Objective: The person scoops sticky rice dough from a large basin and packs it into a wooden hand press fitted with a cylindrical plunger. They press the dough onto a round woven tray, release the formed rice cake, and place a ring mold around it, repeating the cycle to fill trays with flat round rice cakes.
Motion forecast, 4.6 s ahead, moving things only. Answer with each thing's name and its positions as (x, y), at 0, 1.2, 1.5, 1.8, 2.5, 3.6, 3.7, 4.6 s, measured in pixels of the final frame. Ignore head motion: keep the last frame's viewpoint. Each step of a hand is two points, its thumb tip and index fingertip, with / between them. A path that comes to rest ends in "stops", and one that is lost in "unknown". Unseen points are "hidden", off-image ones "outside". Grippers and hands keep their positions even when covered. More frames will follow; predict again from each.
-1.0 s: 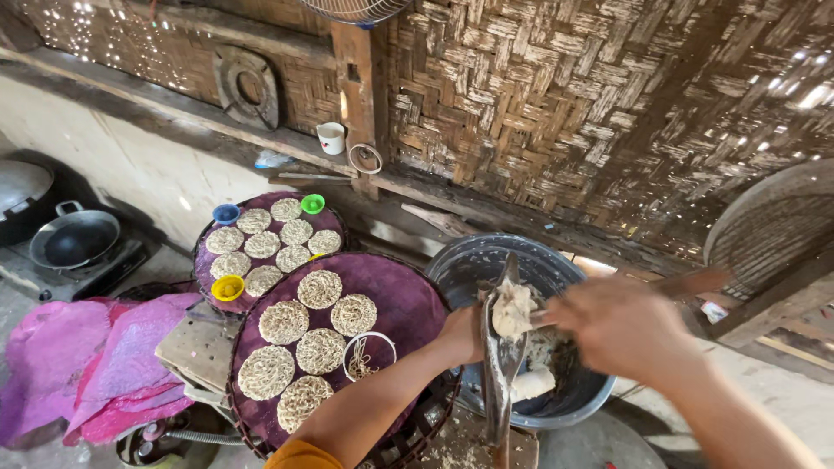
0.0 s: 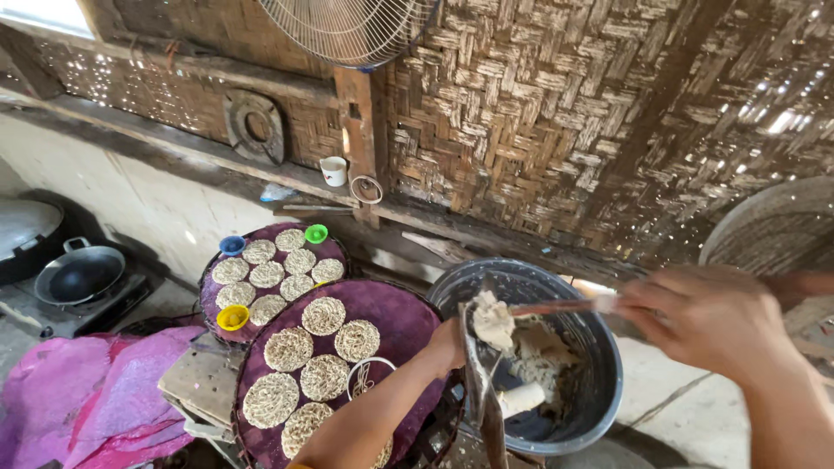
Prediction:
wooden hand press with plunger: (483, 375) (488, 370) (495, 369) (480, 361) (492, 372) (506, 345) (500, 346) (416, 318)
wooden dough spatula: (658, 297) (634, 309) (590, 311) (642, 297) (597, 314) (591, 374) (583, 378) (584, 371)
lump of rice dough: (491, 320) (493, 318) (501, 327) (484, 312) (497, 332) (508, 310) (499, 315) (404, 294)
left hand: (490, 343)/(485, 333) (492, 346)/(491, 321) (495, 348)/(490, 330) (486, 336)/(485, 317) (488, 351)/(487, 327) (507, 324)/(496, 302) (496, 324)/(488, 307) (430, 317)/(440, 296)
right hand: (607, 328)/(601, 305) (583, 328)/(594, 312) (534, 337)/(543, 330) (583, 309)/(597, 299) (542, 335)/(550, 326) (566, 357)/(577, 348) (561, 370)/(570, 359) (560, 375)/(573, 364)

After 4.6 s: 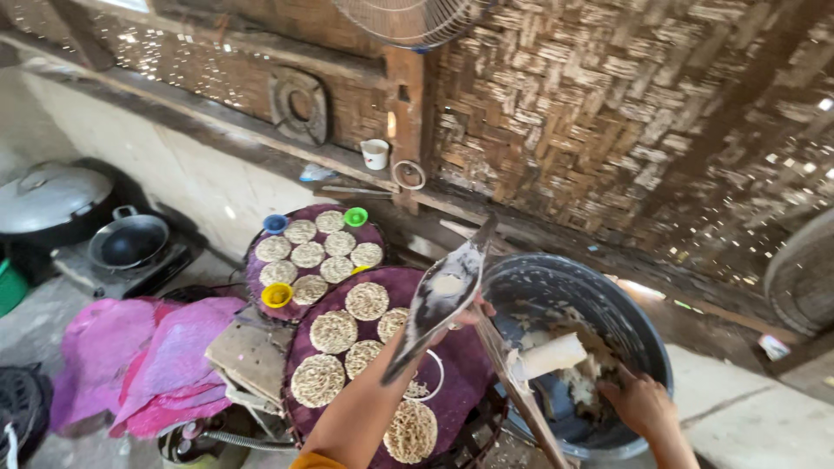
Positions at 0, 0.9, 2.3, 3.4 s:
wooden hand press with plunger: (459, 310) (441, 362) (465, 352) (450, 356)
left hand: (473, 311)/(483, 290) (434, 377)/(438, 351) (360, 264)/(386, 259) (353, 264)/(379, 267)
right hand: (598, 377)/(612, 366) (461, 418)/(473, 337) (522, 381)/(506, 400) (493, 407)/(499, 416)

